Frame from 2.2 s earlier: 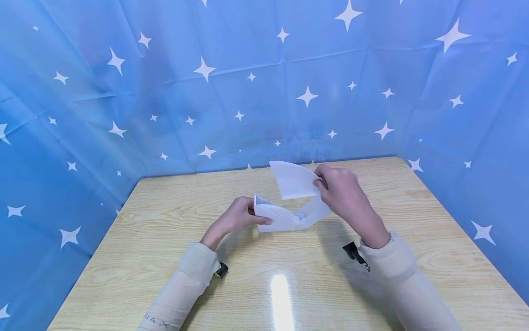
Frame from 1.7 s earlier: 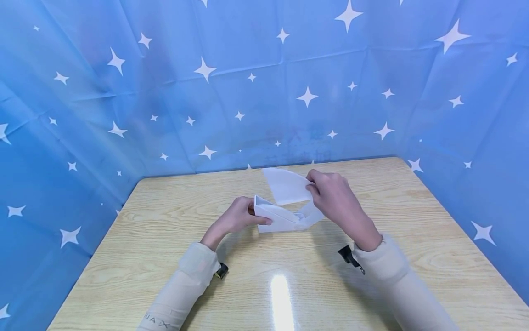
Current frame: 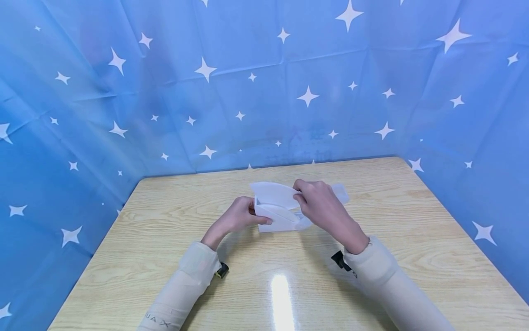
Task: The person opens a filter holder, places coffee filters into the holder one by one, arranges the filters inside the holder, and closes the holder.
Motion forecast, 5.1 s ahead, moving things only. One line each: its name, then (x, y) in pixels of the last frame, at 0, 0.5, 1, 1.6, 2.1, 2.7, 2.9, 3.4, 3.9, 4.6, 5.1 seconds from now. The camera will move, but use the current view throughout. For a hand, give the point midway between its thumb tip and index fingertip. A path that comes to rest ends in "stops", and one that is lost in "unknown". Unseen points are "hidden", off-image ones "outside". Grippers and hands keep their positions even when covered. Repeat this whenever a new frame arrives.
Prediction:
right hand: (301, 196) (299, 199) (298, 204) (301, 207) (301, 207) stops

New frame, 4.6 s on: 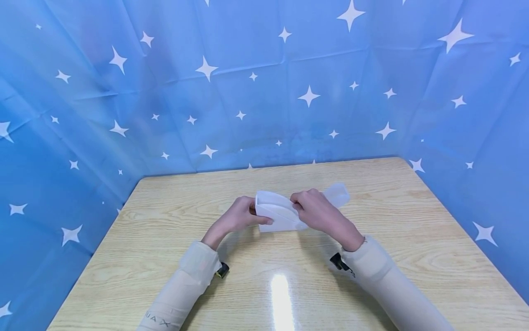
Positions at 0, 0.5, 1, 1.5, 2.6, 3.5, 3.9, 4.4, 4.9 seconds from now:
translucent hinged filter holder lid: (334, 196) (334, 196) (334, 196) (334, 196) (334, 196) (334, 196) (325, 204) stops
right hand: (303, 209) (302, 211) (300, 213) (299, 214) (306, 197) (345, 188) (347, 197) (343, 195) (342, 194)

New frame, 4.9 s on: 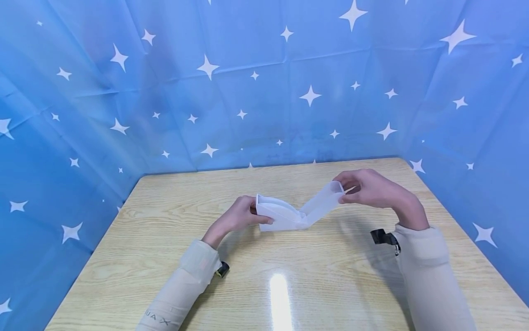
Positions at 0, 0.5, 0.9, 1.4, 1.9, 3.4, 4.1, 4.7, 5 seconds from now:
translucent hinged filter holder lid: (323, 202) (321, 202) (320, 202) (317, 201) (313, 201) (303, 201) (299, 201) (295, 203) (293, 205)
right hand: (342, 194) (339, 193) (336, 192) (332, 190) (326, 190) (309, 193) (303, 194) (296, 197) (295, 199)

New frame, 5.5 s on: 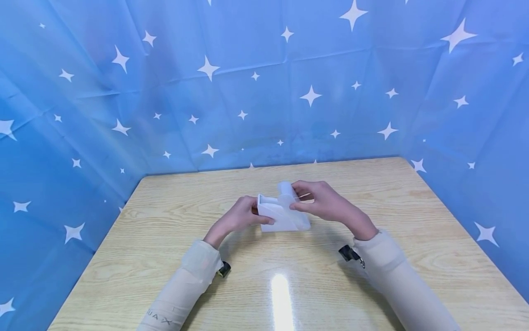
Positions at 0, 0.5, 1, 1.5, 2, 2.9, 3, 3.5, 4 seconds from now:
translucent hinged filter holder lid: (292, 204) (288, 205) (287, 205) (284, 206) (282, 208) stops
right hand: (295, 201) (293, 203) (292, 205) (290, 207) (290, 209) (291, 213) stops

